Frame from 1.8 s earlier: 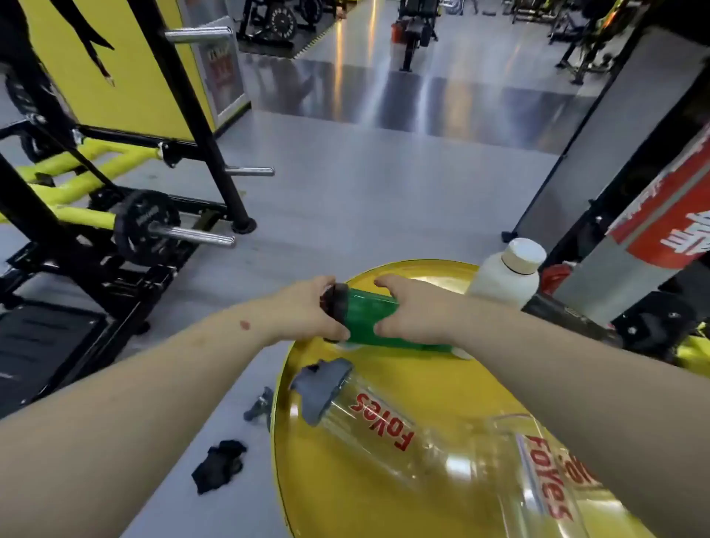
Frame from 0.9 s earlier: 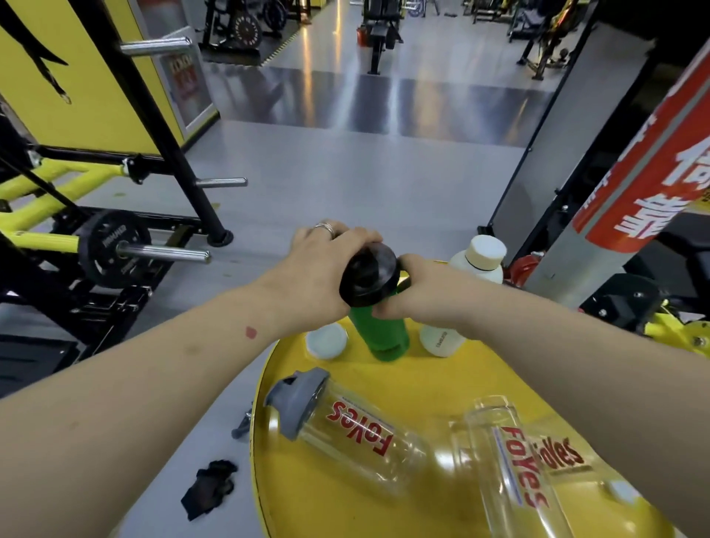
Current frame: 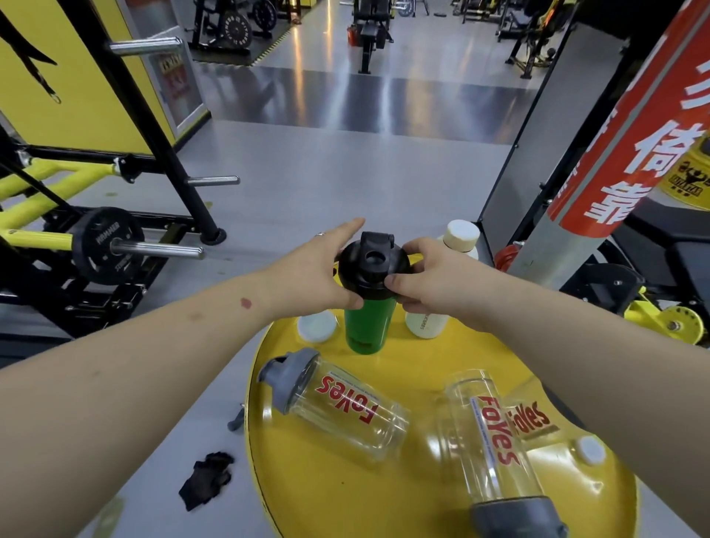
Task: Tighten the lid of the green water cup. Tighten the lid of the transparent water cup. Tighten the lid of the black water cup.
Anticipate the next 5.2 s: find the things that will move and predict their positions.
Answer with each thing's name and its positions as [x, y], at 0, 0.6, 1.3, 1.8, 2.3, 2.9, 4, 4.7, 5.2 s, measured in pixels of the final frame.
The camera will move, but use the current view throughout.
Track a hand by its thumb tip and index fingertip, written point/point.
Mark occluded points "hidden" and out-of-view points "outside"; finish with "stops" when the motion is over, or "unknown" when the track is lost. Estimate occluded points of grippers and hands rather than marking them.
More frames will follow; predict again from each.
green shaker bottle with black lid: [369, 296] [374, 294] [374, 294] [374, 294] [374, 294] [370, 292] [369, 273] stops
clear FoYes shaker with gray lid: [335, 400] [336, 397] [379, 396] [382, 392] [375, 397] [375, 402] [372, 395] [361, 416] [361, 416]
black shaker bottle: [514, 298] [514, 298] [514, 298] [514, 298] [514, 298] [514, 298] [514, 298] [514, 298] [531, 301]
left hand: [362, 303]/[359, 218] [306, 406]/[299, 361] [376, 421]/[366, 316] [393, 454]/[384, 334] [375, 450]/[379, 317] [330, 299]/[343, 251] [352, 356]/[357, 368] [400, 273]/[411, 263] [533, 319]/[531, 305]
right hand: [383, 283]/[394, 258] [363, 440]/[372, 399] [383, 374]/[384, 366] [409, 407]/[402, 363] [415, 391]/[405, 344] [396, 304]/[388, 264] [392, 350]/[381, 372] [499, 272]/[495, 280] [518, 332]/[525, 292]

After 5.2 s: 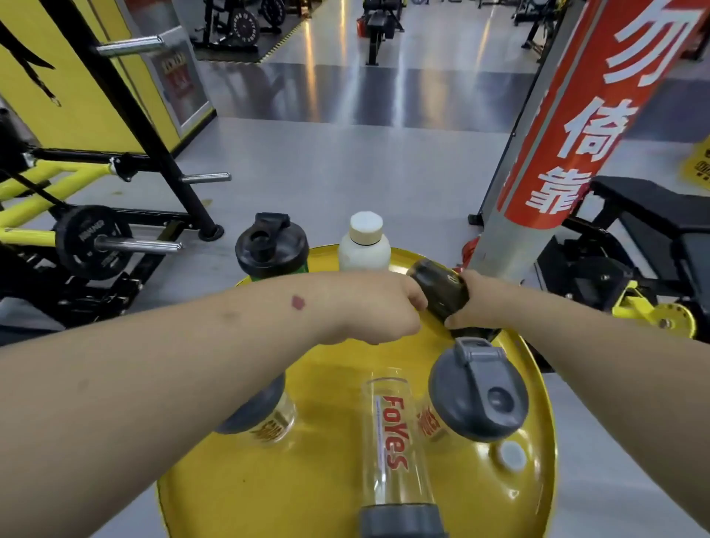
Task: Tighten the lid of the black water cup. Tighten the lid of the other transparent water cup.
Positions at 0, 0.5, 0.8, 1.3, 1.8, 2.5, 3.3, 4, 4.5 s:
black shaker bottle: [449, 297] [468, 296] [474, 298] [468, 298] [451, 320] stops
clear FoYes shaker with gray looped lid: [394, 460] [394, 460] [394, 460] [394, 460] [394, 460] [394, 460] [385, 439] [381, 317] [379, 324]
left hand: [416, 317]/[430, 301] [451, 298]/[455, 256] [453, 311]/[468, 278] [448, 304]/[451, 275] [445, 313]/[436, 299] [462, 363]/[474, 364] [409, 383]/[366, 343] [337, 262]/[358, 275] [351, 352]/[375, 284]
right hand: [445, 329]/[462, 288] [482, 322]/[468, 260] [473, 324]/[462, 245] [483, 316]/[474, 273] [507, 294]/[505, 280] [524, 365]/[507, 366] [458, 300]/[426, 284] [409, 378]/[341, 271] [356, 254]/[342, 292]

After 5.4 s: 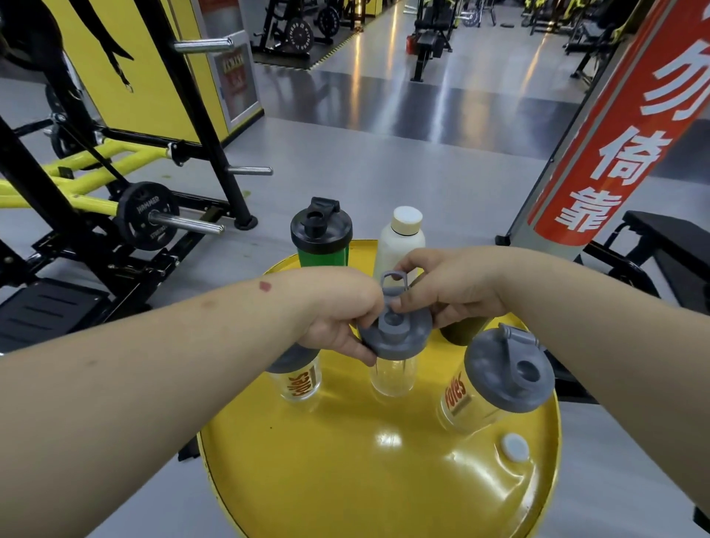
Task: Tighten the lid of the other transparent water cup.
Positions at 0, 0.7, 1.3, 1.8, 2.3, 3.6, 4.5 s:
clear FoYes shaker with gray lid: [295, 366] [295, 366] [286, 334] [298, 350] stops
left hand: [368, 340]/[380, 329] [263, 281]/[263, 275] [278, 299]/[284, 314] [425, 356]/[407, 330] [396, 354]/[398, 307] [299, 227]/[309, 223] [282, 240]/[287, 233]
right hand: [393, 314]/[388, 288] [347, 271]/[347, 224] [264, 358]/[290, 313] [418, 282]/[399, 280] [428, 306]/[385, 294] [339, 233]/[337, 235] [350, 232]/[353, 234]

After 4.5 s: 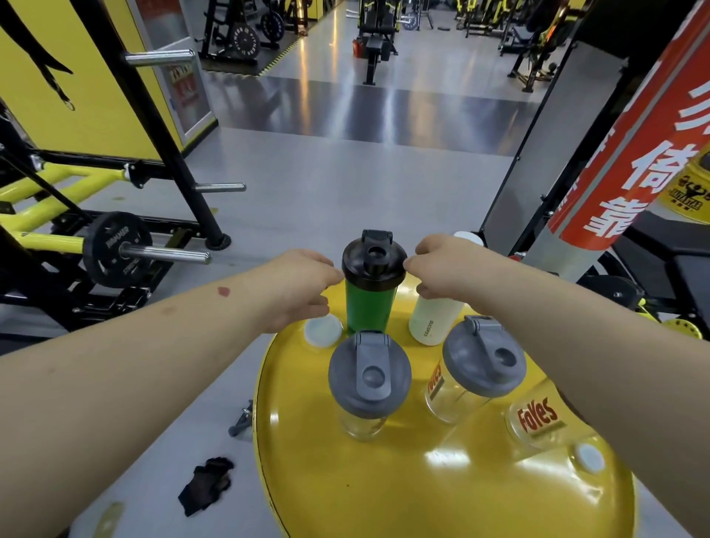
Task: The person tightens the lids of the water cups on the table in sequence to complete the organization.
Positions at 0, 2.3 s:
left hand: [341, 281]/[336, 270] [448, 352]/[450, 345]
right hand: [417, 266]/[412, 265] [515, 356]/[500, 350]

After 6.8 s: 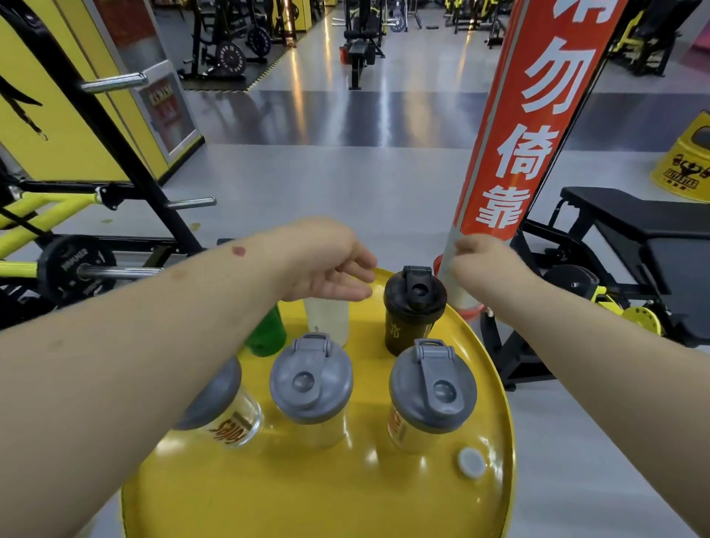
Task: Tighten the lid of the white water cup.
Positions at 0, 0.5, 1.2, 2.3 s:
white bottle: [327, 311] [319, 289] [324, 291] [318, 293]
left hand: [350, 264]/[370, 267] [299, 270]/[317, 264] [311, 283]/[329, 264] [304, 290]/[314, 279]
right hand: [458, 268]/[454, 248] [334, 276]/[339, 271] [342, 285]/[342, 279] [347, 284]/[343, 283]

